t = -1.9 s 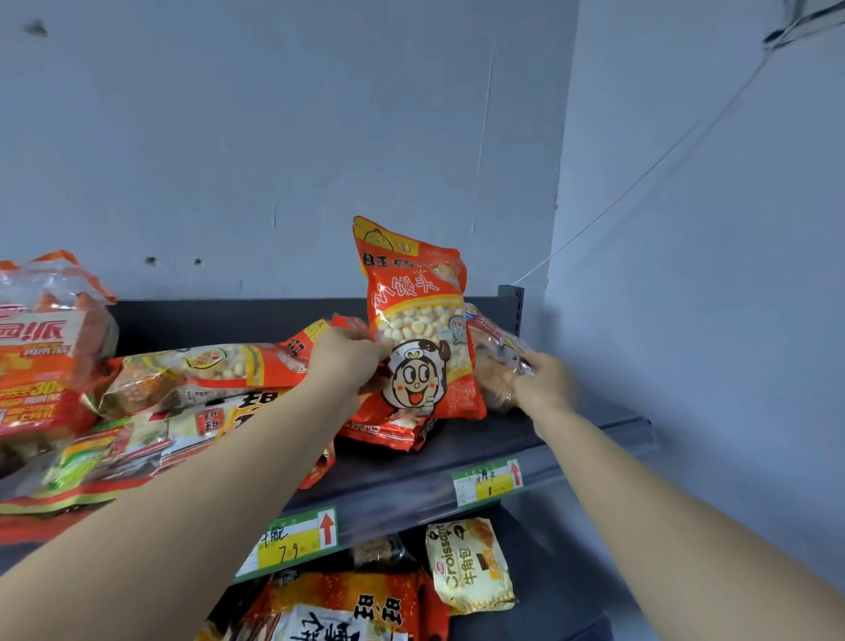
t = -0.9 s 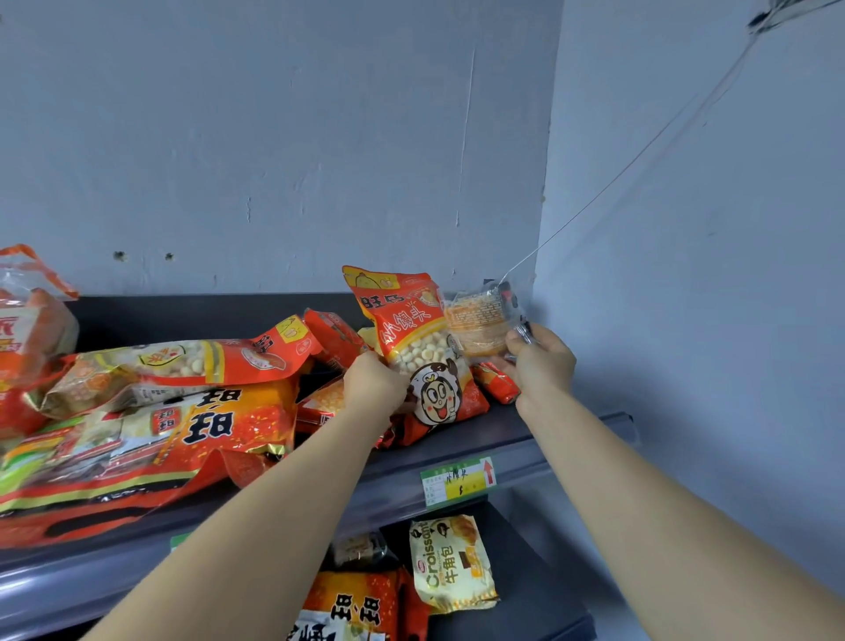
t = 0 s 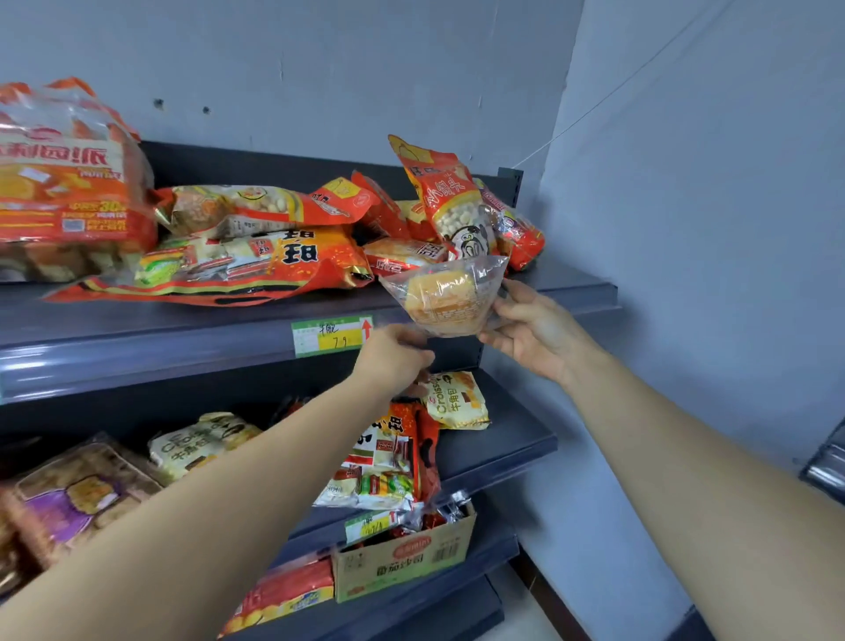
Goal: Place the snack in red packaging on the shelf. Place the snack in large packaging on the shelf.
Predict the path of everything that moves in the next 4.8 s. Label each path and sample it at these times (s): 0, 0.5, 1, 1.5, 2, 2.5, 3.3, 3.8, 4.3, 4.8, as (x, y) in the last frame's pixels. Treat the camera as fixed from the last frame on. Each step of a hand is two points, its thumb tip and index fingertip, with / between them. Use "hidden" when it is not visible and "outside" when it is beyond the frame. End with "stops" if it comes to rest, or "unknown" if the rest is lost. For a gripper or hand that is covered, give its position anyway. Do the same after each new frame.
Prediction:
small pastry in clear wrapper: (446, 296) (431, 398) (429, 428) (414, 425) (372, 453) (353, 465) (353, 465) (353, 465) hidden hidden
large orange rice cracker bag: (374, 456) (374, 456) (342, 455) (331, 436) (253, 412) (296, 397) (176, 496) outside hidden hidden
left hand: (428, 355)/(426, 341) (366, 463)/(358, 462) (315, 463)/(271, 499) (301, 434)/(290, 442) (230, 437)/(228, 440) (278, 432)/(270, 433) (111, 483)/(40, 484) outside unknown
right hand: (484, 305)/(478, 280) (458, 399)/(462, 379) (449, 430)/(453, 415) (435, 427)/(439, 412) (391, 451)/(387, 431) (327, 385)/(325, 402) (202, 442)/(202, 431) outside unknown

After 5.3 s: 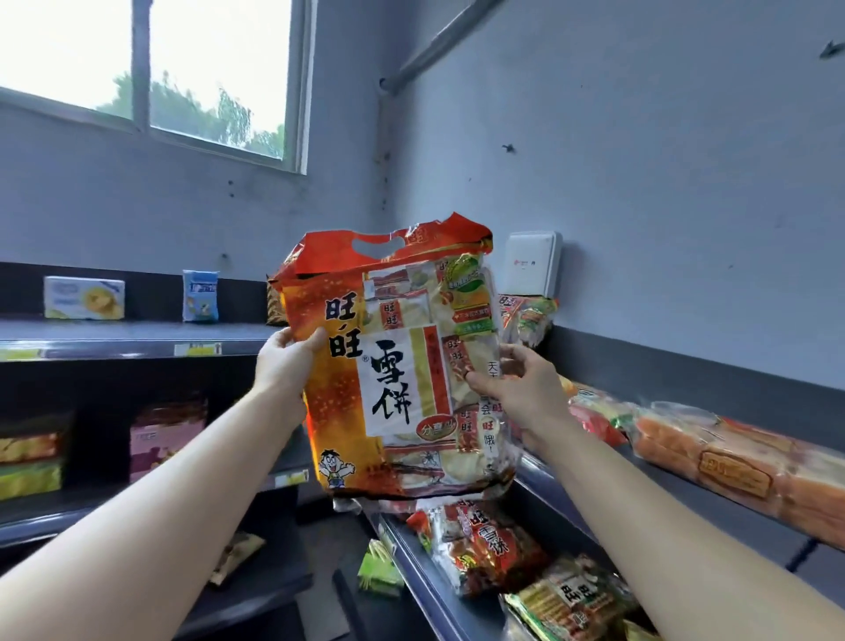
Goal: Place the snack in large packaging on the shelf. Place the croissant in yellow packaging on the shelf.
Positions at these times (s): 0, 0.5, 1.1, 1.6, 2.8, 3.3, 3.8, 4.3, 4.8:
large orange rice cracker bag: (396, 367) (354, 277) (342, 249) (368, 253) (444, 323) (438, 320) (429, 311) (429, 311) hidden
yellow croissant pack: (397, 342) (397, 342) (397, 342) (395, 336) (465, 284) (456, 299) (451, 294) (449, 296) (550, 277)
left hand: (325, 325)/(317, 324) (318, 298)/(313, 298) (321, 271)/(316, 274) (351, 268)/(348, 270) (422, 311)/(425, 303) (435, 306)/(435, 304) (450, 297)/(457, 298) (463, 279)/(468, 239) (554, 268)/(560, 225)
right hand: (464, 373)/(486, 351) (401, 289)/(424, 277) (415, 299)/(415, 298) (418, 347)/(424, 341) (497, 268)/(500, 266) (486, 275)/(487, 273) (488, 275)/(476, 272) (477, 278)/(492, 239) (601, 262)/(639, 245)

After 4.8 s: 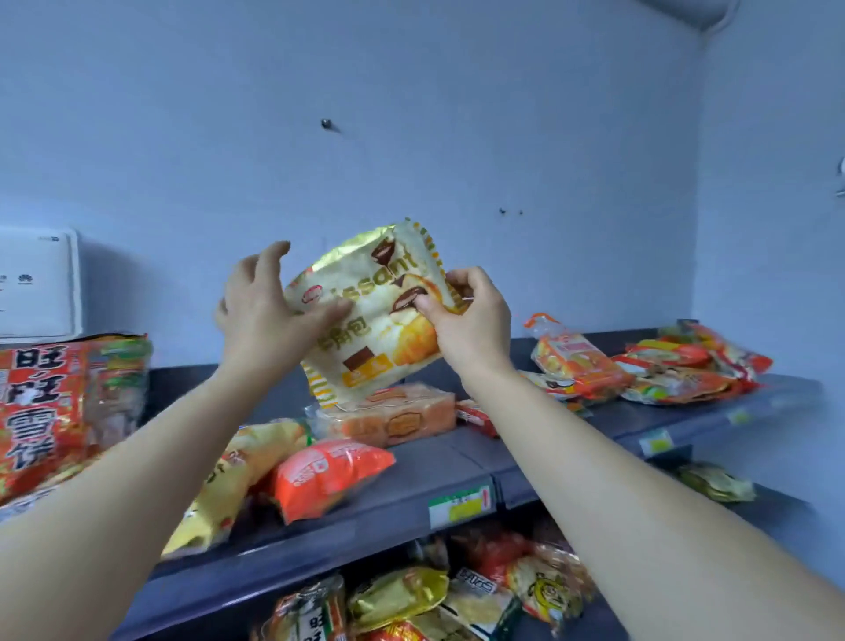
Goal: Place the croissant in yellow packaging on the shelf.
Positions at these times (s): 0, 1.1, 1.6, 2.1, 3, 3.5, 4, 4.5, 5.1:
yellow croissant pack: (374, 312) (687, 346) (734, 341) (758, 337) (730, 323) (734, 319) (738, 318) (745, 317) (754, 314)
red mini-bun snack bag with bee cartoon: hidden hidden hidden (665, 357) (699, 347) (687, 349) (737, 339) (765, 341) (768, 344)
left hand: (353, 300)/(291, 243) (645, 336)/(617, 324) (692, 341)/(655, 324) (723, 415)/(696, 372) (689, 381)/(659, 366) (643, 365)/(636, 355) (700, 356)/(678, 344) (727, 363)/(701, 349) (692, 358)/(689, 356)
right hand: (417, 292)/(440, 277) (726, 335)/(744, 330) (771, 335)/(787, 333) (791, 332)/(804, 332) (758, 320)/(768, 321) (758, 316)/(767, 317) (761, 318)/(769, 319) (768, 317)/(776, 319) (772, 313)/(782, 317)

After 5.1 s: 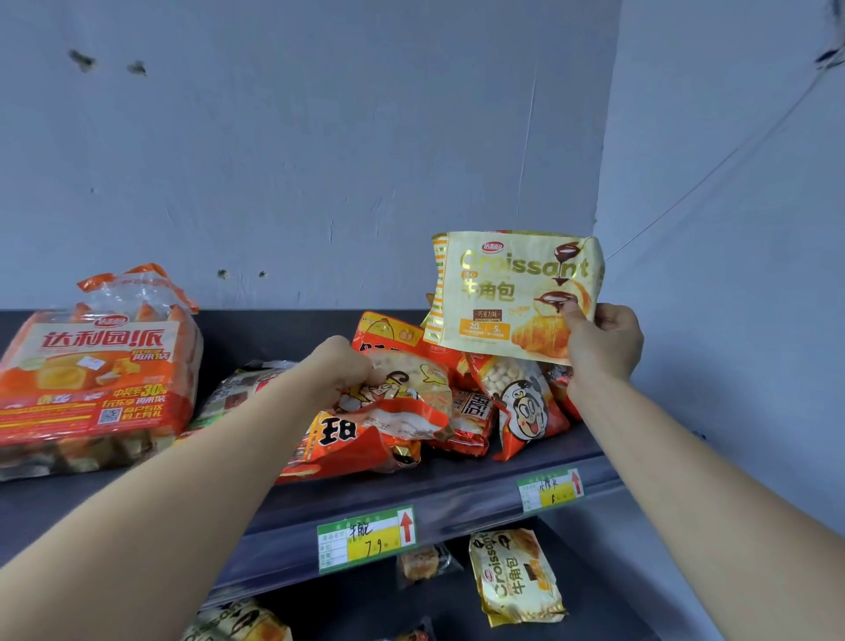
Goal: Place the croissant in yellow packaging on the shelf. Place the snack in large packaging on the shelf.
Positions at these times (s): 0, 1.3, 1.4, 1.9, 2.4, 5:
yellow croissant pack: (515, 296) (567, 300) (569, 305) (520, 297) (434, 307) (305, 419)
red mini-bun snack bag with bee cartoon: (400, 379) (579, 383) (578, 379) (561, 372) stops
large orange rice cracker bag: (317, 430) (317, 430) (317, 430) (317, 430) (299, 428) (115, 351)
left hand: (381, 381)/(368, 377) (538, 401)/(507, 384) (530, 400)/(504, 383) (516, 406)/(468, 399) (320, 402)/(263, 407) unknown
right hand: (564, 296)/(582, 307) (629, 322)/(640, 333) (630, 325)/(640, 336) (579, 304)/(589, 313) (491, 304)/(503, 308) (189, 399)/(161, 449)

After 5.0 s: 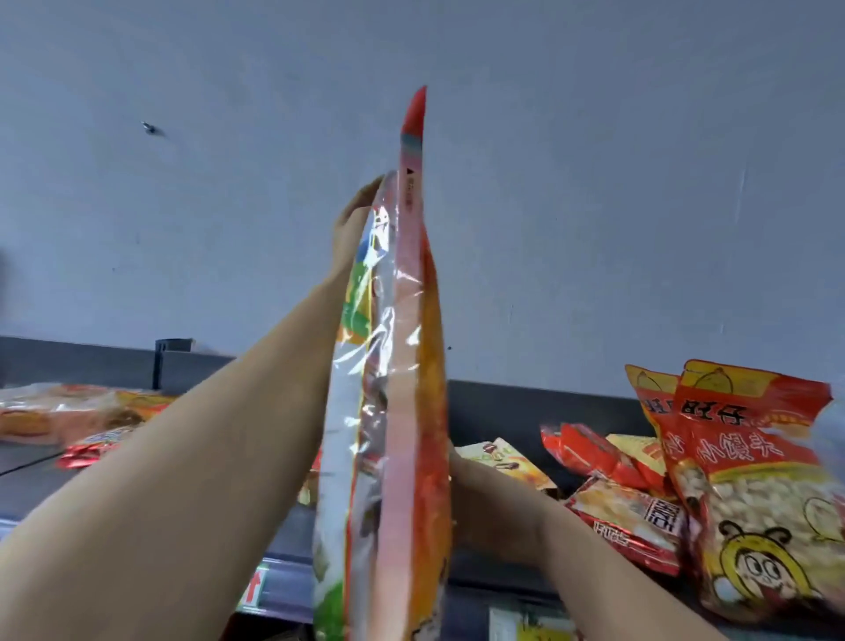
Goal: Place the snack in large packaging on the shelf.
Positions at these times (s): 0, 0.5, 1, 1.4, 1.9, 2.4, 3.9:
large orange rice cracker bag: (385, 410) (337, 438) (208, 379) outside outside outside outside
right hand: (414, 450)/(387, 484) (421, 430)/(396, 437) (312, 364)/(341, 372) (55, 334)/(129, 339) outside outside outside

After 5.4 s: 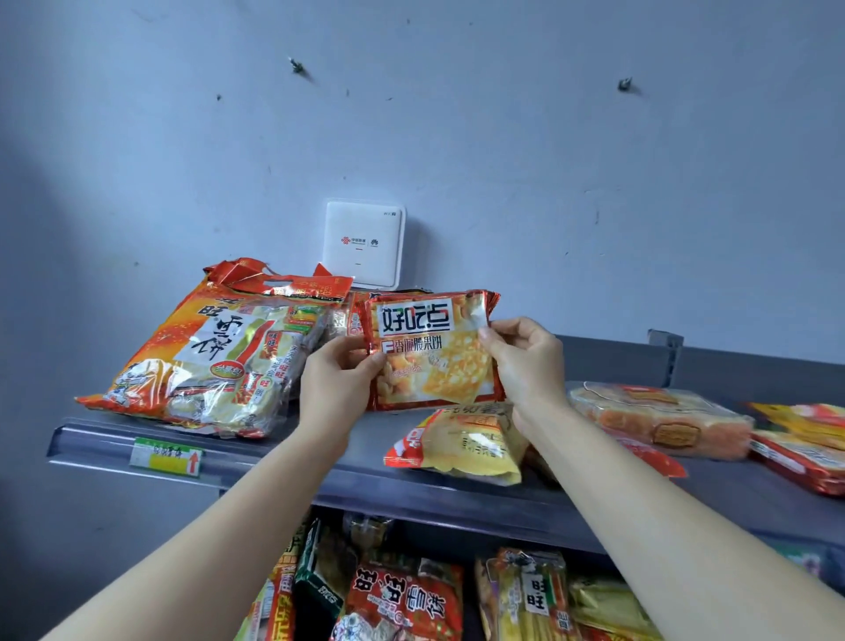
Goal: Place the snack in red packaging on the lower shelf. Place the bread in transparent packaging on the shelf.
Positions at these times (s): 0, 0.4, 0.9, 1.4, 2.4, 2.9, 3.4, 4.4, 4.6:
small red biscuit pack: (433, 349) (629, 415) outside outside outside outside outside hidden hidden
left hand: (380, 350)/(374, 343) (576, 406)/(560, 384) outside outside outside outside outside outside outside
right hand: (482, 326)/(486, 329) (700, 378)/(721, 391) outside outside outside outside outside outside outside

